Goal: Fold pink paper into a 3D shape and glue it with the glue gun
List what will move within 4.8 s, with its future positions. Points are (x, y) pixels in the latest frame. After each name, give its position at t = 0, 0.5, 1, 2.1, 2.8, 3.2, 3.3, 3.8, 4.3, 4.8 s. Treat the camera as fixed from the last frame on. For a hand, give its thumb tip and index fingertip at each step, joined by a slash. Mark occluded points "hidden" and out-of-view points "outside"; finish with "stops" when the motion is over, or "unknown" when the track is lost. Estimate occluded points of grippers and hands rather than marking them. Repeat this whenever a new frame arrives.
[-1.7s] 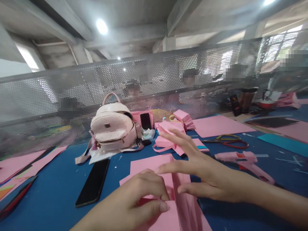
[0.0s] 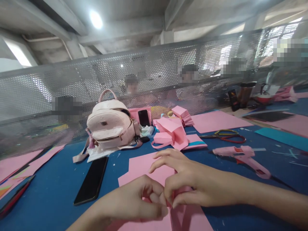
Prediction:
folded pink paper piece: (172, 215) (172, 215) (171, 213) (172, 213) (170, 216) (171, 218) (170, 216) (168, 210) (167, 206) (157, 164)
left hand: (163, 218)/(164, 215) (165, 215)/(163, 213) (161, 214)/(164, 213) (170, 207)/(162, 212) (168, 202)/(172, 210) (168, 207)/(175, 208) (167, 204)/(172, 207) (173, 200)/(176, 204) (166, 188)/(170, 192) (159, 172)/(161, 163)
right hand: (171, 207)/(171, 208) (169, 209)/(171, 208) (168, 206)/(170, 204) (167, 208)/(166, 199) (172, 215)/(170, 216) (171, 215)/(173, 219) (170, 212)/(172, 216) (170, 213)/(169, 209) (168, 198)/(169, 201) (168, 159)/(166, 162)

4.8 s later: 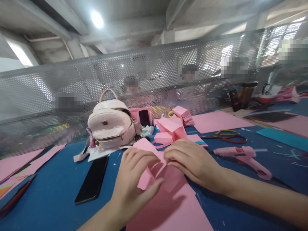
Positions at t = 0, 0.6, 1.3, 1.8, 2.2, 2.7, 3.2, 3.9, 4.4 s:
left hand: (159, 172)/(162, 164) (154, 166)/(157, 168) (155, 165)/(159, 171) (155, 164)/(159, 171) (157, 166)/(160, 172) (158, 167)/(161, 175) (158, 167)/(161, 174) stops
right hand: (169, 159)/(166, 162) (170, 161)/(168, 166) (169, 162)/(168, 168) (169, 164)/(167, 168) (166, 167)/(163, 167) (165, 170)/(163, 171) stops

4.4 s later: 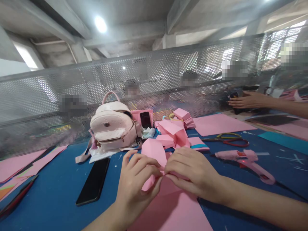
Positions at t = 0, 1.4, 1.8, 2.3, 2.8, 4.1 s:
left hand: (159, 169)/(164, 176) (160, 170)/(164, 176) (160, 170)/(164, 176) (160, 169)/(164, 176) (159, 169)/(164, 175) (160, 179)/(167, 188)

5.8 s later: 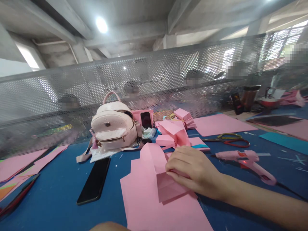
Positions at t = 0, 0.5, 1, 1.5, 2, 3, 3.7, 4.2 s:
right hand: (169, 169)/(169, 173) (168, 171)/(168, 173) (169, 175)/(168, 178) (170, 174)/(169, 178) (171, 179)/(168, 183) (170, 174)/(169, 177) stops

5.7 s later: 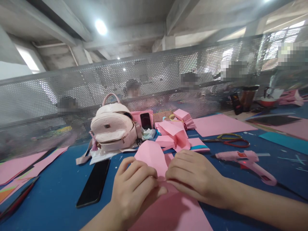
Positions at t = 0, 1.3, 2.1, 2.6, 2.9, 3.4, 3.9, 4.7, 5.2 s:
left hand: (165, 182)/(157, 188) (160, 172)/(165, 178) (162, 180)/(156, 188) (153, 168)/(154, 174) (148, 163)/(147, 170) (155, 169)/(159, 173) (155, 167)/(156, 172) (155, 173)/(156, 179) (157, 173)/(156, 178)
right hand: (170, 180)/(168, 180) (169, 173)/(169, 175) (170, 176)/(170, 178) (169, 168)/(171, 174) (169, 167)/(172, 173) (169, 169)/(171, 174) (170, 167)/(172, 173) (170, 169)/(171, 175) (169, 171)/(171, 176)

